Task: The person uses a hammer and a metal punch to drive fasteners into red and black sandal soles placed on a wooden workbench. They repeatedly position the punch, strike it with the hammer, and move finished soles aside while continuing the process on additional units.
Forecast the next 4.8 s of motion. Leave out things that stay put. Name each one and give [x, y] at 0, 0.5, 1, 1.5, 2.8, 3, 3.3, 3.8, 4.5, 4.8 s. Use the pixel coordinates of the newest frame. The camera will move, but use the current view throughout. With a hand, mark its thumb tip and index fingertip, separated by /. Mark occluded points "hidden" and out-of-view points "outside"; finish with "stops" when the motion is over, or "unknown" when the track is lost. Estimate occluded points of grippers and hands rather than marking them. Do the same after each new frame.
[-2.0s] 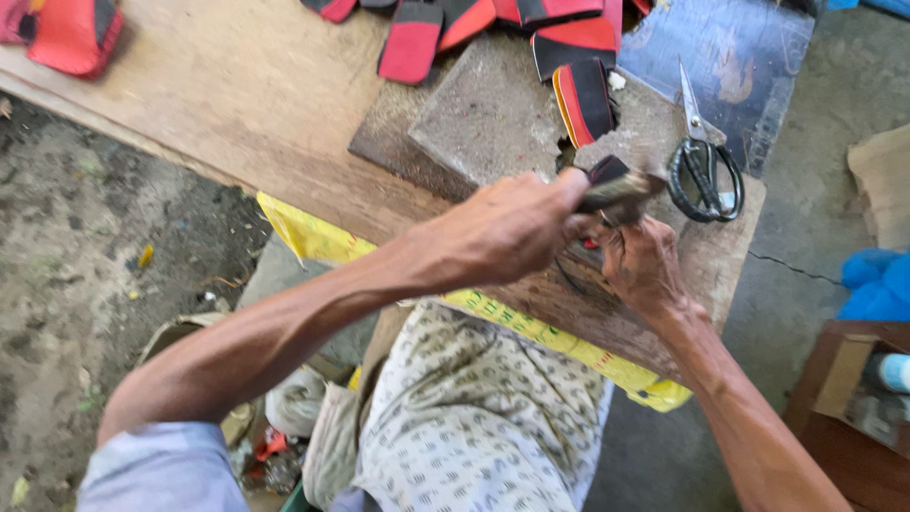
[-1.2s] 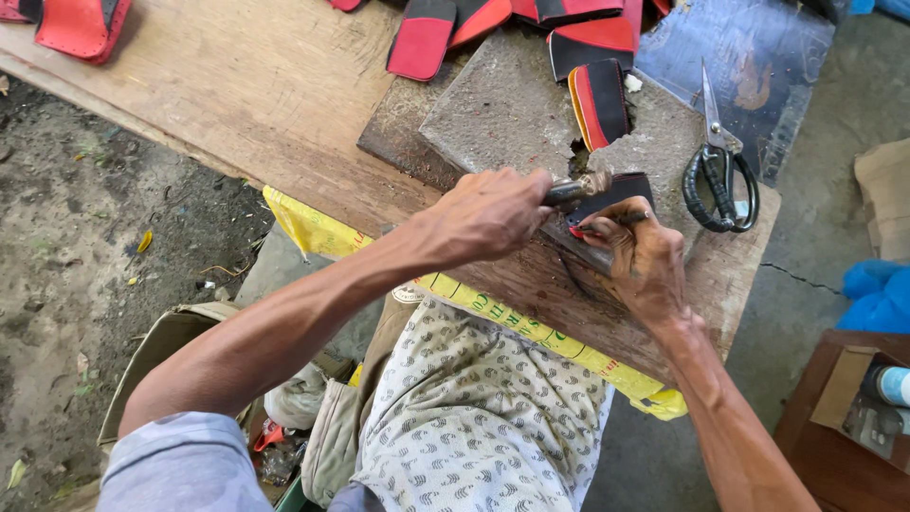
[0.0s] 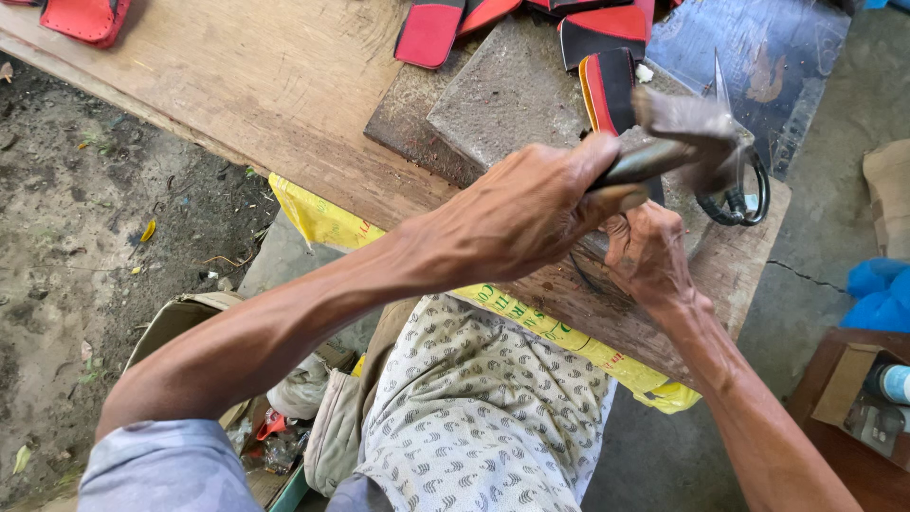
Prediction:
claw hammer: [643, 161] [628, 167] [573, 167] [579, 181] [648, 142] [729, 34] [627, 162] [615, 150] [611, 168] [569, 196]
metal punch: hidden hidden [628, 192] [644, 198] [624, 196] [625, 201] [627, 207] [639, 206] [654, 209] [659, 210]
black and red leather piece with punched holes: [650, 192] [650, 192] [615, 230] [622, 230] stops
left hand: [641, 193]/[608, 176] [632, 186]/[602, 176] [559, 184]/[535, 176] [562, 201]/[541, 195] [646, 167]/[606, 155] [710, 126]/[676, 86] [606, 188]/[580, 184] [609, 174]/[577, 157] [596, 192]/[572, 188] [564, 212]/[542, 194]
right hand: [601, 207]/[607, 213] [605, 206]/[610, 206] [617, 190]/[611, 203] [640, 191]/[631, 197] [605, 200]/[606, 206] [619, 203]/[619, 220] [612, 203]/[615, 211] [619, 203]/[622, 209] [621, 220]/[619, 218] [652, 200]/[643, 205]

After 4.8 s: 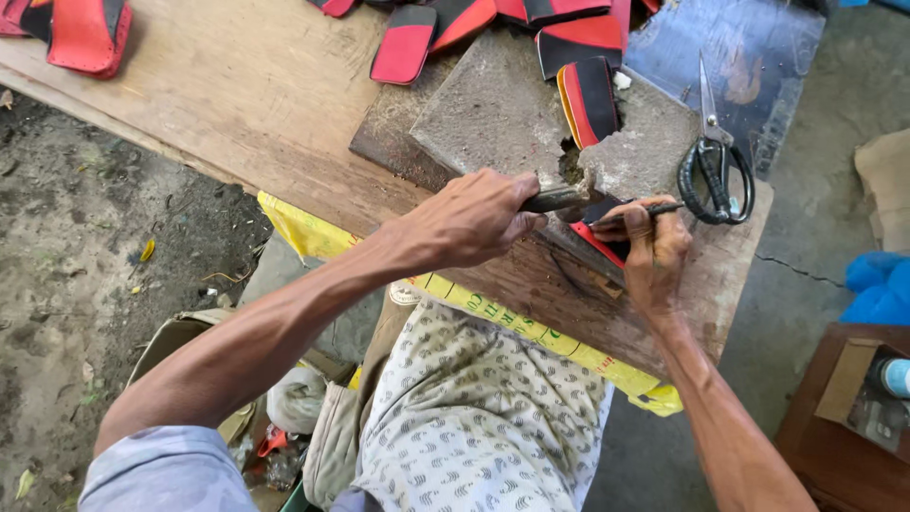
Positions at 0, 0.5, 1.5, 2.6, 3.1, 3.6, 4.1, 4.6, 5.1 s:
claw hammer: [552, 201] [558, 182] [685, 46] [613, 140] [602, 181] [565, 192] [565, 195] [540, 182] [427, 92]
metal punch: [643, 212] [618, 210] [604, 204] [613, 209] [698, 187] [783, 166] [738, 170] [643, 209] [732, 242]
black-handled scissors: [712, 151] [712, 151] [712, 151] [712, 151] [712, 151] [712, 151] [708, 135] [676, 128] [676, 128]
left hand: [547, 216]/[526, 199] [532, 197]/[517, 197] [642, 106]/[645, 74] [615, 161]/[601, 140] [589, 188]/[586, 181] [550, 208]/[540, 203] [552, 211]/[549, 199] [534, 190]/[517, 190] [458, 127]/[425, 107]
right hand: [635, 202]/[628, 208] [601, 207]/[600, 214] [584, 209]/[593, 216] [595, 211]/[596, 217] [604, 217]/[599, 220] [769, 162]/[757, 178] [708, 168]/[723, 175] [612, 217]/[631, 218] [716, 220]/[711, 227]

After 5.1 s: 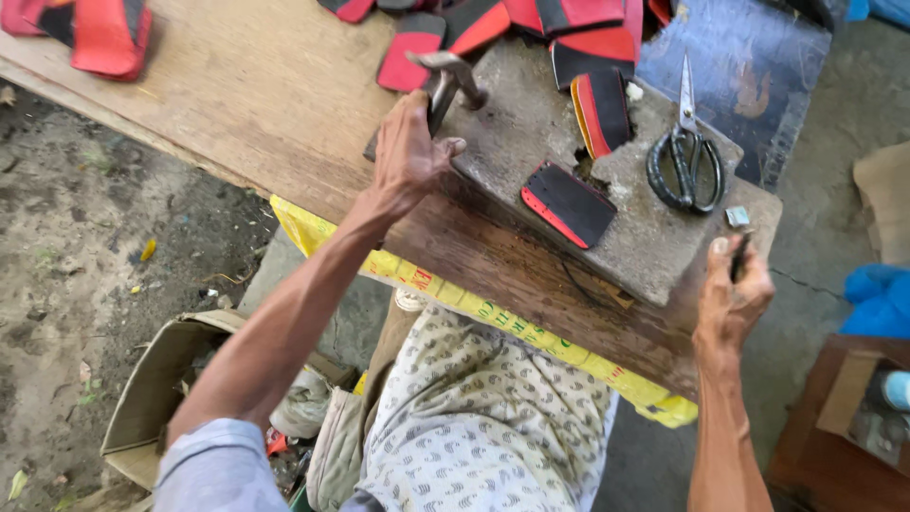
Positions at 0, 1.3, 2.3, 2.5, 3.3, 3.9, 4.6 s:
claw hammer: [439, 100] [527, 130] [526, 138] [528, 138] [497, 131] [487, 125] [545, 61]
metal punch: [739, 256] [615, 190] [596, 196] [598, 198] [580, 197] [569, 196] [582, 196]
black and red leather piece with punched holes: [567, 205] [547, 189] [537, 189] [537, 189] [526, 188] stops
left hand: [470, 135]/[437, 114] [535, 191]/[506, 142] [529, 199]/[504, 147] [531, 200]/[506, 148] [511, 173]/[480, 157] [505, 155]/[461, 151] [589, 115]/[576, 100]
right hand: [724, 234]/[719, 239] [585, 196]/[600, 181] [585, 192]/[587, 186] [580, 199]/[583, 191] [564, 196]/[567, 200] [549, 198]/[560, 201] [549, 207]/[555, 203]

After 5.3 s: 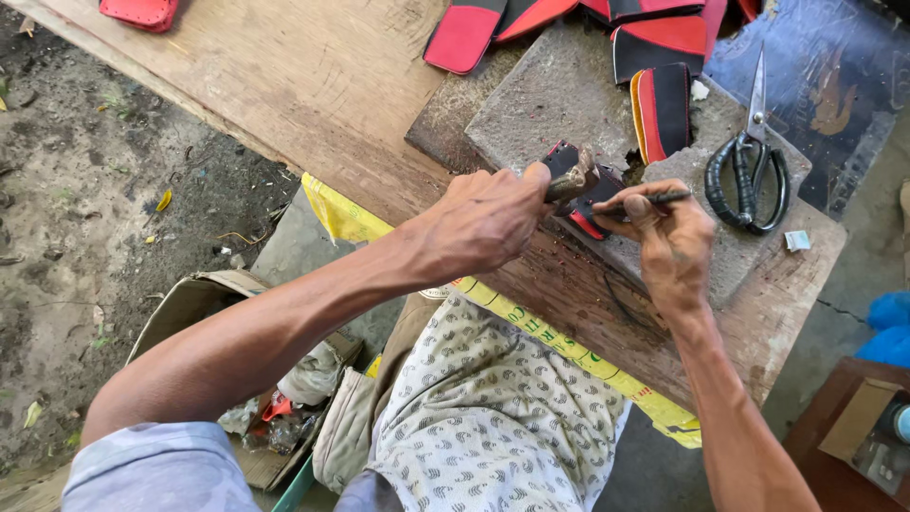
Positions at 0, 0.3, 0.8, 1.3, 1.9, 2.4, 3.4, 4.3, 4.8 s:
claw hammer: [563, 185] [556, 187] [554, 186] [594, 140] [706, 101] [662, 48] [557, 186] [539, 175] [576, 140]
metal punch: [647, 201] [639, 211] [634, 206] [626, 201] hidden hidden [646, 213] [645, 206] [671, 210]
left hand: [543, 200]/[524, 189] [535, 208]/[518, 191] [540, 208]/[517, 193] [585, 163]/[556, 160] [673, 160]/[647, 122] [680, 130]/[677, 88] [545, 203]/[524, 191] [533, 189]/[511, 195] [575, 167]/[563, 158]
right hand: [630, 195]/[624, 195] [622, 204]/[616, 209] [617, 202]/[609, 210] [603, 199]/[605, 208] [610, 204]/[612, 210] [614, 214]/[617, 218] [635, 207]/[627, 213] [629, 205]/[621, 209] [664, 199]/[651, 204]

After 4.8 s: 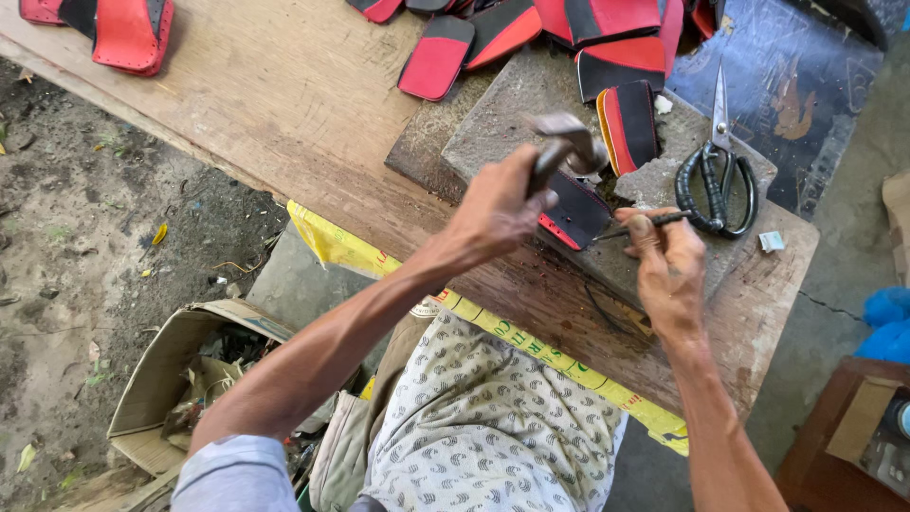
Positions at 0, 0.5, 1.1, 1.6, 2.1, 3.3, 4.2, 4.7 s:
claw hammer: [546, 164] [582, 179] [553, 143] [529, 147] [488, 160] [635, 68] [509, 179] [529, 141]
metal punch: [643, 225] [657, 214] [696, 225] [629, 219] [596, 206] [586, 202] stops
black and red leather piece with punched holes: [573, 210] [586, 212] [593, 213] [558, 211] stops
left hand: [547, 189]/[536, 180] [583, 212]/[567, 181] [542, 176]/[538, 168] [536, 179]/[529, 156] [512, 177]/[480, 190] [620, 152]/[606, 115] [503, 192]/[497, 198] [553, 165]/[523, 153]
right hand: [635, 215]/[625, 219] [671, 200]/[647, 205] [694, 215]/[677, 220] [621, 219]/[612, 223] [579, 211]/[573, 216] [572, 219]/[579, 228] [572, 202]/[566, 207] [563, 205]/[564, 210]

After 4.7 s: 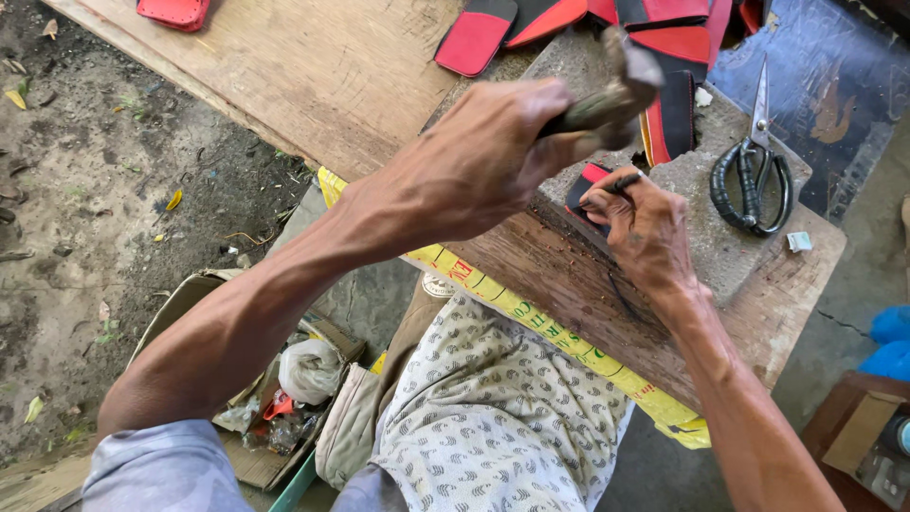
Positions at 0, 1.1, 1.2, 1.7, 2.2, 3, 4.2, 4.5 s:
claw hammer: [590, 111] [556, 141] [535, 125] [489, 108] [489, 108] [489, 108] [514, 116] [520, 85]
metal punch: [617, 185] [630, 189] [632, 184] [662, 200] [772, 200] [687, 211] [619, 183] [617, 187]
black and red leather piece with punched holes: [584, 192] [584, 192] [584, 192] [610, 196] [676, 134] [623, 188] [593, 183] [593, 183]
left hand: [614, 137]/[579, 125] [542, 160]/[526, 143] [534, 142]/[516, 127] [590, 185]/[565, 166] [610, 169]/[638, 156] [550, 179]/[583, 142] [515, 132]/[498, 101] [521, 106]/[498, 105]
right hand: [597, 191]/[596, 197] [609, 184]/[610, 195] [623, 179]/[618, 192] [669, 191]/[649, 197] [785, 198]/[755, 198] [692, 200]/[681, 202] [601, 186]/[597, 196] [596, 185]/[592, 193]

